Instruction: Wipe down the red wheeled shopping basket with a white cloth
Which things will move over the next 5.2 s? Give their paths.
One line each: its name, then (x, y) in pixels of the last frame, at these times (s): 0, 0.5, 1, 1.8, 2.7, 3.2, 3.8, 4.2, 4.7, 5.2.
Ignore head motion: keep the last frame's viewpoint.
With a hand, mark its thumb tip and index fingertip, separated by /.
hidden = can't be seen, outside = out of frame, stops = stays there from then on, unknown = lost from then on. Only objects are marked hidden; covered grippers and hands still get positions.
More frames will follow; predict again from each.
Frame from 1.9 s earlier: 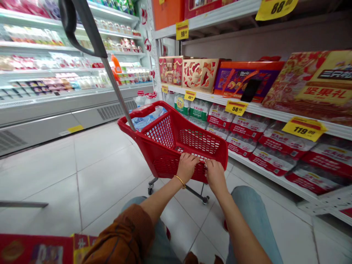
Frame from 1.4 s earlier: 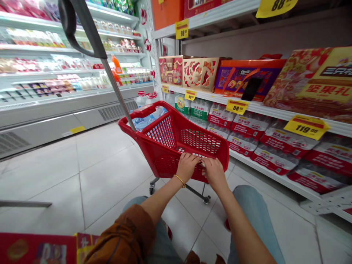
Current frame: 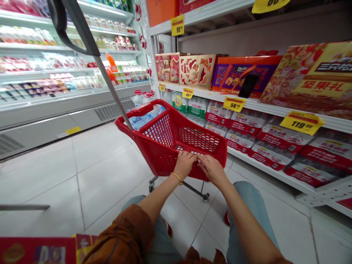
red wheeled shopping basket: (173, 141) (173, 140) (173, 140) (177, 139) (177, 139) (178, 139) (179, 136) stops
small white cloth: (199, 158) (208, 164) (209, 166) (197, 174) (201, 173) (201, 172) (205, 166) (201, 167) (204, 165) (207, 163)
left hand: (195, 159)/(197, 158) (197, 160)/(198, 158) (201, 167)/(207, 162) (197, 170)/(195, 169) (202, 175)/(201, 170) (201, 176)/(196, 173) (196, 172)/(192, 171) (199, 171)/(198, 170) stops
right hand: (199, 164)/(196, 155) (209, 167)/(205, 161) (210, 168)/(208, 163) (197, 177)/(196, 168) (201, 176)/(198, 170) (202, 175)/(198, 170) (206, 167)/(202, 163) (203, 170)/(198, 166) (201, 171)/(195, 166) (208, 165)/(203, 161)

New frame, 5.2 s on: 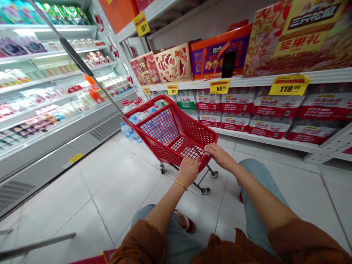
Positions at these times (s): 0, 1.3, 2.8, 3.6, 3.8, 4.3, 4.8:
red wheeled shopping basket: (174, 134) (174, 134) (171, 136) (184, 130) (185, 129) (188, 128) (190, 128)
small white cloth: (207, 153) (206, 151) (207, 144) (210, 158) (209, 159) (201, 161) (200, 162)
right hand: (207, 154)/(202, 152) (207, 153)/(202, 150) (206, 148)/(202, 141) (206, 158)/(210, 153) (207, 160)/(209, 155) (198, 166)/(201, 158) (199, 168)/(196, 163)

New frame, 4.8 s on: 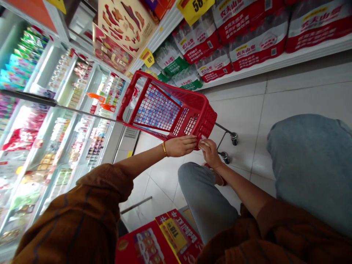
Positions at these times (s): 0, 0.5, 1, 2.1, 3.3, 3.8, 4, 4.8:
red wheeled shopping basket: (169, 112) (170, 111) (172, 110) (173, 109) (173, 112) (174, 115) stops
small white cloth: (203, 142) (202, 144) (201, 141) (204, 138) (202, 137) (207, 140) (206, 139) (204, 127)
right hand: (203, 149)/(198, 145) (202, 148)/(200, 141) (200, 145)/(198, 138) (204, 140)/(201, 134) (204, 143)/(196, 137) (208, 145)/(202, 139) (207, 146)/(203, 139) (203, 136)/(202, 125)

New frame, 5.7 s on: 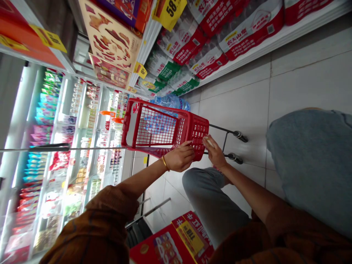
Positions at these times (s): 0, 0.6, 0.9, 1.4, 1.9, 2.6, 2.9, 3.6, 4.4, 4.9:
small white cloth: (208, 142) (199, 138) (195, 136) (205, 139) (204, 140) (198, 130) (197, 130) (208, 134) (199, 129) (206, 131)
left hand: (191, 161)/(196, 159) (192, 161)/(195, 159) (192, 162)/(196, 161) (192, 162)/(196, 161) (192, 166)/(195, 159) (191, 154)/(197, 150) stops
right hand: (208, 147)/(204, 138) (201, 145)/(197, 133) (196, 145)/(191, 135) (205, 146)/(201, 137) (204, 146)/(200, 138) (199, 139)/(193, 128) (200, 139)/(194, 129) (209, 141)/(204, 132) (199, 140)/(194, 127) (206, 140)/(201, 129)

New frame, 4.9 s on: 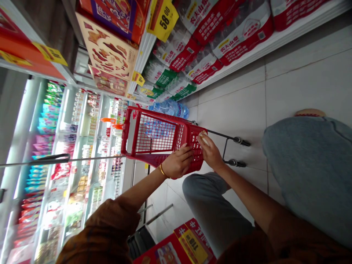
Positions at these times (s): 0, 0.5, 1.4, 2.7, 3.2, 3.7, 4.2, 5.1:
small white cloth: (203, 138) (205, 138) (195, 133) (195, 132) (198, 134) (198, 134) (193, 130) (201, 143)
left hand: (189, 164)/(196, 159) (190, 167)/(195, 162) (192, 158)/(200, 154) (192, 159)/(199, 157) (196, 154)/(200, 137) (196, 141)/(185, 130) (195, 143)/(187, 132) (189, 155)/(184, 144)
right hand: (204, 146)/(198, 136) (207, 143)/(201, 133) (198, 142)/(190, 132) (197, 143)/(189, 132) (201, 142)/(195, 131) (199, 140)/(194, 132) (195, 141)/(189, 131) (203, 147)/(197, 142)

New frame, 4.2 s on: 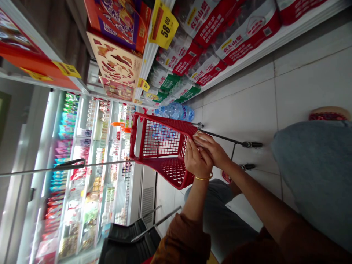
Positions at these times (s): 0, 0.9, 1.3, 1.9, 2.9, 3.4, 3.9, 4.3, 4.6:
red wheeled shopping basket: (169, 148) (168, 148) (165, 147) (161, 147) (158, 154) stops
small white cloth: (197, 136) (207, 147) (210, 153) (196, 160) (183, 155) (183, 164) (180, 172) (178, 179) (177, 181)
left hand: (200, 149)/(191, 137) (194, 161)/(189, 150) (194, 169)/(188, 159) (195, 177)/(188, 166) (198, 181)/(190, 171) (194, 189)/(188, 179) (187, 195)/(185, 186) (184, 196)/(181, 189) (186, 193)/(180, 183)
right hand: (200, 147)/(193, 137) (208, 152)/(203, 146) (211, 157)/(205, 151) (197, 164)/(191, 156) (180, 156)/(174, 153) (181, 166)/(175, 162) (178, 176)/(174, 171) (177, 185)/(173, 177) (177, 188)/(172, 181)

